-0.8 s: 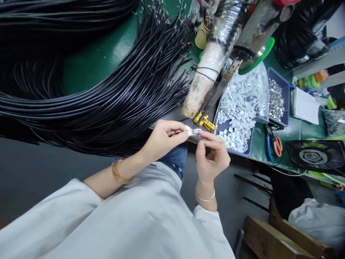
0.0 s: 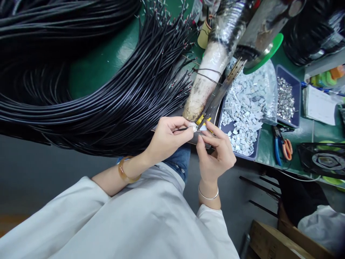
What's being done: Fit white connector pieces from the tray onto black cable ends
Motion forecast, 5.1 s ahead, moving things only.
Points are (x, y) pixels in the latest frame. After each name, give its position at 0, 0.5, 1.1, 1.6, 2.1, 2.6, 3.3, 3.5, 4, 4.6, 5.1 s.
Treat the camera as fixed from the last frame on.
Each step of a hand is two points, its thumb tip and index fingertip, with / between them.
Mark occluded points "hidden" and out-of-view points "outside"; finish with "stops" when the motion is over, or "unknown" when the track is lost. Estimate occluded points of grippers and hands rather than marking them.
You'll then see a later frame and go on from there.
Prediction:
black cable: (181, 129) (181, 130) (180, 135) (180, 133) (182, 153) hidden hidden hidden hidden hidden hidden
white connector piece: (203, 128) (202, 129) (201, 135) (200, 133) (199, 159) hidden hidden hidden hidden hidden hidden
black cable: hidden hidden hidden hidden hidden hidden (180, 138) (189, 140) (184, 144) (179, 143) (178, 135)
white connector piece: hidden hidden hidden hidden hidden hidden hidden (219, 141) (200, 137) (200, 138) (207, 139)
left hand: (196, 130)/(197, 133) (195, 133)/(194, 135) (195, 136)/(195, 141) (195, 134)/(194, 139) (189, 154)/(191, 156) (191, 140)/(192, 141) (186, 142)/(185, 140) (196, 146)/(193, 145) (207, 150)/(194, 153) (199, 149)/(194, 149) (196, 140)/(194, 140)
right hand: (199, 138)/(200, 138) (198, 137)/(198, 137) (211, 141)/(214, 141) (198, 140)/(200, 142) (265, 166)/(283, 169) (230, 138)/(230, 141) (231, 135)/(233, 140) (222, 143)/(223, 149) (202, 144)/(200, 143) (202, 144)/(201, 143) (212, 149)/(207, 145)

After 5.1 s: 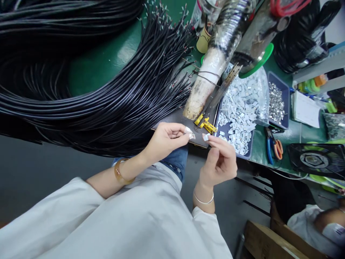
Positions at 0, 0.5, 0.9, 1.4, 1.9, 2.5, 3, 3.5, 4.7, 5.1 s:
white connector piece: (206, 137) (198, 131) (201, 126) (202, 129) (200, 131) (201, 130) (200, 134) hidden hidden hidden
black cable: hidden hidden hidden hidden hidden hidden hidden hidden (150, 101) (156, 85)
left hand: (196, 138)/(194, 138) (195, 133)/(195, 137) (196, 131)/(195, 133) (194, 132)/(194, 134) (192, 133)/(191, 137) (194, 133)/(195, 135) (194, 136)/(195, 140) (169, 116)/(174, 109) (150, 105)/(144, 107) (158, 105)/(155, 104)
right hand: (210, 146)/(206, 142) (198, 141)/(198, 141) (198, 136)/(199, 133) (198, 134)/(199, 134) (239, 144)/(248, 142) (199, 136)/(202, 138) (203, 139)/(205, 142) (236, 153)/(248, 152) (229, 134)/(230, 137) (234, 137)/(236, 140)

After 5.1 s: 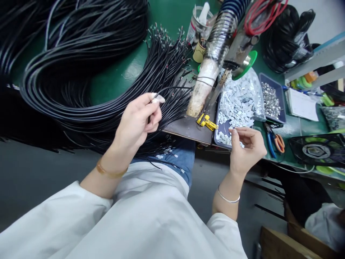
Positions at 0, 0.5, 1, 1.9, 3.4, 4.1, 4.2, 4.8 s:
black cable: (164, 89) (136, 86) (197, 147) (185, 139) (184, 137) (184, 133) (183, 133) (185, 126)
white connector piece: hidden hidden (233, 133) (200, 133) (203, 131) (201, 135) (201, 135) (203, 126)
left hand: (166, 105)/(164, 105) (156, 125)/(159, 127) (205, 149)/(212, 148) (201, 140)/(198, 141) (202, 141)/(199, 142) (198, 137)/(197, 137) (197, 136)/(197, 136) (197, 127)/(196, 131)
right hand: (234, 130)/(235, 133) (233, 129)/(235, 133) (238, 134)/(240, 138) (201, 138)/(200, 137) (202, 141)/(202, 135) (202, 144)/(202, 143) (205, 142)/(204, 143) (200, 136)/(201, 138)

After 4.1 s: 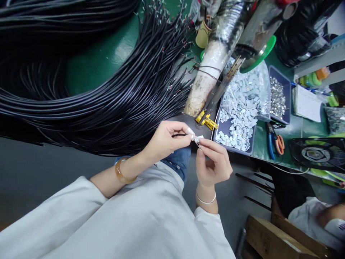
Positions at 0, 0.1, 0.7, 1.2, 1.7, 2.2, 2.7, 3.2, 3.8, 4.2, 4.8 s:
black cable: (180, 135) (179, 134) (182, 127) (181, 126) (181, 127) (183, 124) (182, 125) (181, 129) (183, 127) (182, 131) hidden
white connector piece: (199, 138) (199, 139) (202, 127) (202, 126) (200, 129) (203, 124) (203, 125) (202, 130) (202, 127) (201, 132) hidden
left hand: (196, 140)/(195, 140) (194, 139)/(194, 139) (195, 129)/(194, 133) (193, 127)/(194, 131) (194, 132)/(194, 137) (196, 126)/(196, 129) (196, 128)/(197, 130) (194, 131)/(193, 135) (194, 128)/(196, 130) (194, 133)/(196, 137) (168, 109)/(171, 112)
right hand: (200, 148)/(200, 148) (203, 147)/(202, 148) (199, 138)/(199, 142) (197, 136)/(197, 139) (199, 137)/(200, 138) (199, 134)/(200, 134) (198, 134)/(200, 133) (199, 136)/(201, 134) (199, 131)/(200, 130) (208, 137)/(209, 137) (225, 151)/(230, 154)

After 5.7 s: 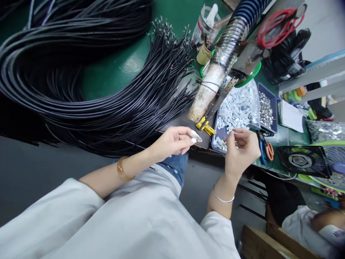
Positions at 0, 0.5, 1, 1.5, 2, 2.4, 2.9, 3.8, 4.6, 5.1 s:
black cable: (191, 138) (188, 139) (188, 140) (185, 138) (186, 132) (187, 130) (188, 127) (186, 130) (184, 132) (173, 137)
white connector piece: hidden (199, 136) (200, 135) (208, 136) (201, 134) (203, 132) (204, 128) (203, 130) (202, 132) (184, 134)
left hand: (201, 144)/(197, 142) (205, 145)/(196, 142) (202, 147)/(193, 146) (197, 145)/(195, 146) (199, 137)/(197, 139) (199, 134)/(199, 134) (200, 130)/(200, 132) (200, 132)/(198, 133) (197, 134)/(197, 135) (183, 134)/(184, 135)
right hand: (230, 133)/(231, 138) (200, 141)/(199, 140) (200, 143)/(199, 140) (213, 146)/(209, 143) (203, 142)/(205, 144) (202, 141)/(204, 141) (200, 139)/(201, 139) (199, 137)/(201, 138) (202, 139)/(205, 139) (226, 147)/(236, 143)

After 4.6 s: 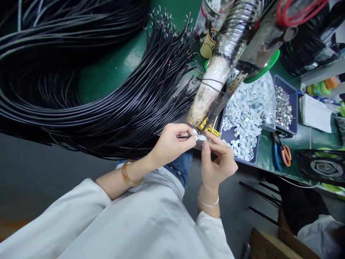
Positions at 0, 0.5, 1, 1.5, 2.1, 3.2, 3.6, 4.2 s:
black cable: (183, 137) (171, 141) hidden hidden hidden hidden hidden hidden
white connector piece: (203, 137) (183, 139) hidden hidden hidden hidden hidden hidden
black cable: hidden hidden hidden (188, 178) (188, 142) (185, 150) (181, 141) (182, 136)
left hand: (197, 139)/(198, 140) (181, 139)/(184, 139) (169, 127)/(171, 130) (191, 183)/(195, 181) (195, 150)/(195, 145) (203, 157)/(196, 160) (198, 147)/(195, 147) (199, 142)/(198, 143)
right hand: (204, 144)/(206, 146) (230, 156)/(242, 154) (243, 141)/(245, 145) (238, 134)/(238, 136) (243, 136)/(242, 140) (201, 149)/(199, 149) (206, 154)/(207, 153) (200, 150)/(202, 151)

